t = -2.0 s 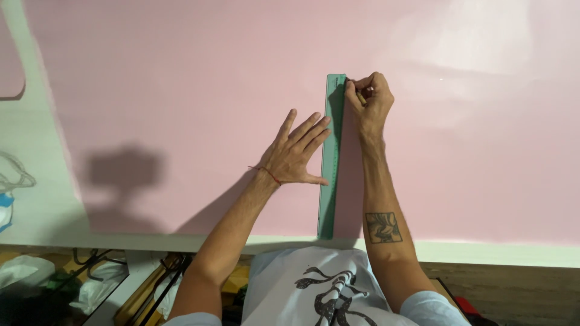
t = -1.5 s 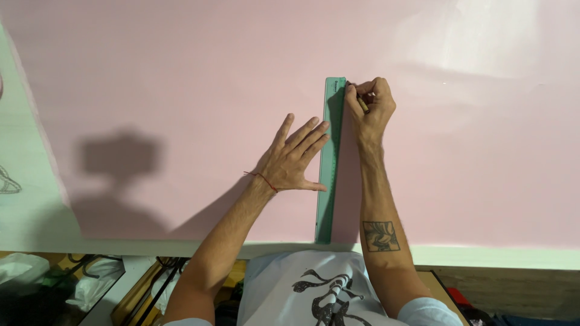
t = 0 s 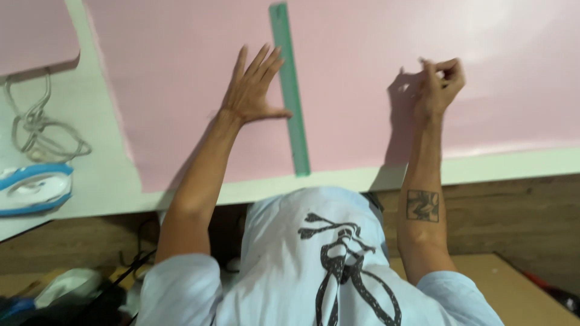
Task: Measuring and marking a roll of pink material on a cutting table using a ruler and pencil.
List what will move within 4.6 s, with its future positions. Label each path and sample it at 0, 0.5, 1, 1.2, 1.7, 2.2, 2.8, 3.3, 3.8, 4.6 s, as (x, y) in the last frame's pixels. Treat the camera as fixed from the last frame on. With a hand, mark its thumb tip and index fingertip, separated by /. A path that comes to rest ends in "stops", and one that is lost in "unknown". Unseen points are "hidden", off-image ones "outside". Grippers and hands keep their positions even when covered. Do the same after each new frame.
green plastic ruler: (291, 89) (290, 96) (291, 95) (292, 95) (291, 86) (288, 77) (288, 77) (289, 80) (234, 98) (207, 99)
short pencil: (434, 73) (415, 99) (415, 95) (417, 95) (337, 43) (308, 15) (307, 15) (313, 12) (325, 42) (323, 100)
left hand: (293, 121)/(281, 61) (293, 124)/(281, 61) (295, 122)/(282, 60) (295, 121)/(283, 59) (293, 116)/(282, 55) (291, 109)/(281, 52) (290, 109)/(282, 52) (291, 112)/(283, 54) (241, 122)/(220, 64) (210, 128)/(198, 65)
right hand: (426, 62)/(436, 73) (408, 86)/(417, 97) (408, 84)/(417, 95) (410, 83)/(419, 93) (329, 35)/(338, 40) (298, 3)/(308, 10) (299, 3)/(307, 11) (306, 5)/(314, 13) (318, 31)/(326, 38) (317, 89)/(325, 98)

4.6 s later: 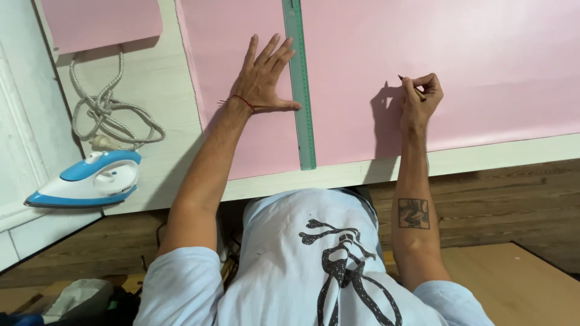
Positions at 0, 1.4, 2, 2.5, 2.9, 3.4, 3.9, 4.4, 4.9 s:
green plastic ruler: (300, 85) (303, 87) (299, 85) (298, 82) (300, 84) (297, 85) (221, 98) (220, 101) (223, 107)
short pencil: (413, 88) (408, 64) (317, 21) (317, 22) (318, 22) (322, 19) (367, 78) (365, 89) (368, 104)
left hand: (302, 114)/(292, 52) (304, 117)/(293, 54) (301, 114)/(290, 56) (300, 113)/(292, 56) (300, 115)/(291, 56) (297, 117)/(290, 57) (226, 122)/(209, 61) (222, 128)/(209, 70) (226, 130)/(211, 71)
right hand: (406, 77)/(417, 86) (399, 51)/(407, 60) (309, 11)/(318, 18) (310, 11)/(320, 20) (310, 10)/(320, 20) (316, 10)/(325, 20) (360, 66)/(369, 73) (359, 79)/(368, 87) (360, 92)/(370, 102)

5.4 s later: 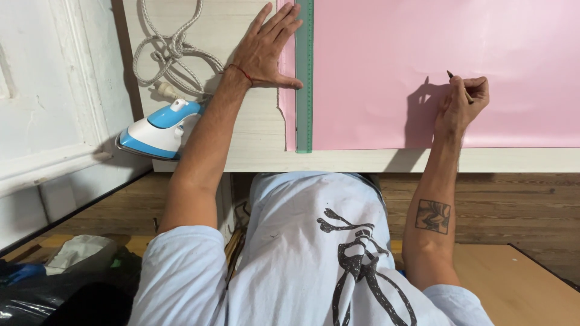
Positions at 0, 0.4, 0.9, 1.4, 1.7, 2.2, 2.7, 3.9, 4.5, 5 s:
green plastic ruler: (304, 67) (305, 65) (304, 64) (298, 59) (302, 64) (301, 62) (301, 66) (440, 76) (557, 7) outside
short pencil: (461, 88) (466, 85) (388, 26) outside outside outside outside (428, 168) (510, 194) outside
left hand: (303, 93)/(298, 20) (304, 92)/(300, 19) (301, 93)/(298, 21) (299, 93)/(296, 22) (299, 98)/(298, 31) (298, 97)/(298, 31) (298, 97)/(299, 28) (391, 116)/(399, 76) (508, 66)/(508, 16) (561, 24)/outside
right hand: (456, 74)/(466, 88) (461, 70)/(470, 85) (381, 12)/(394, 23) outside outside outside outside (429, 159)/(433, 162) (515, 182)/(517, 183) outside

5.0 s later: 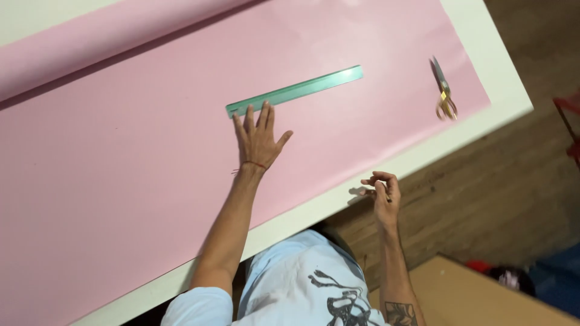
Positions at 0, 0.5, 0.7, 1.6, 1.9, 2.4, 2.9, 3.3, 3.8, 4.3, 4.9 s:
short pencil: (378, 189) hidden hidden hidden hidden (358, 74) (375, 79) (347, 80) (311, 82) (271, 84) (293, 71)
right hand: (378, 180)/(375, 174) (370, 106)/(357, 94) (363, 90)/(352, 80) (362, 81)/(351, 69) (362, 80)/(352, 68) (354, 67)/(355, 63) (370, 66)/(366, 60) (367, 78)/(357, 68) (371, 82)/(361, 69) (266, 88)/(270, 82) (293, 81)/(292, 74)

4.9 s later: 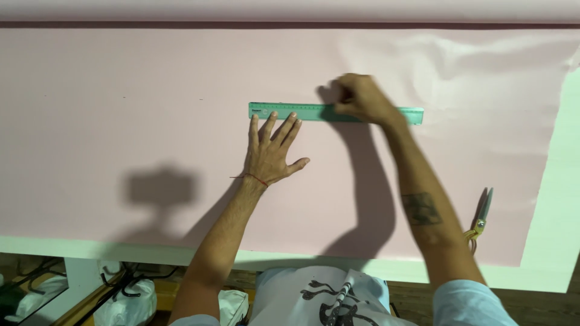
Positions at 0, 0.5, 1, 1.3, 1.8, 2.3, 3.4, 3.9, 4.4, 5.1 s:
green plastic ruler: (335, 113) (339, 120) (328, 129) (338, 125) (338, 119) (335, 117) stops
short pencil: (344, 96) (569, 156) hidden hidden hidden hidden (450, 136) stops
left hand: (309, 161)/(298, 120) (315, 165)/(303, 128) (301, 173)/(291, 138) (309, 164)/(300, 127) (316, 164)/(303, 128) (317, 164)/(302, 125) stops
right hand: (339, 106)/(342, 98) (563, 148)/(571, 152) (446, 165)/(443, 150) (422, 150)/(423, 134) (427, 140)/(427, 124) (425, 143)/(425, 126) stops

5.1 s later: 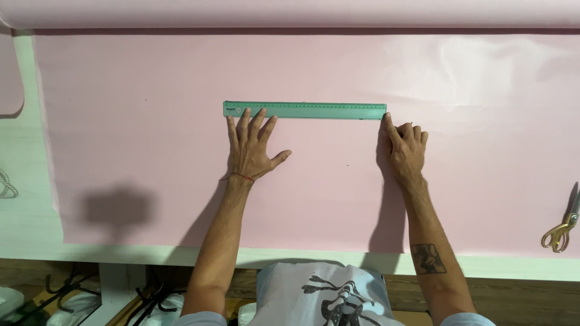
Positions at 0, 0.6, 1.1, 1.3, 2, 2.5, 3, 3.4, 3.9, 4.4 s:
green plastic ruler: (304, 110) (305, 110) (305, 109) (306, 111) (309, 111) (302, 113) (297, 121) (296, 133) (269, 113) (259, 101)
short pencil: (410, 125) (411, 124) (411, 124) (400, 132) (238, 87) (322, 92) (561, 165) (518, 189) (525, 237) (547, 294)
left hand: (291, 154)/(273, 117) (291, 152)/(274, 117) (291, 152)/(274, 116) (292, 153)/(274, 116) (289, 157)/(270, 129) (290, 156)/(271, 119) (282, 160)/(267, 127) (280, 170)/(266, 141) (257, 152)/(243, 120) (246, 137)/(232, 107)
right hand: (388, 132)/(388, 115) (388, 131)/(388, 115) (389, 132)/(388, 115) (391, 126)/(393, 109) (233, 96)/(240, 91) (323, 102)/(325, 97) (544, 157)/(558, 166) (515, 183)/(527, 179) (549, 232)/(556, 221) (559, 266)/(544, 271)

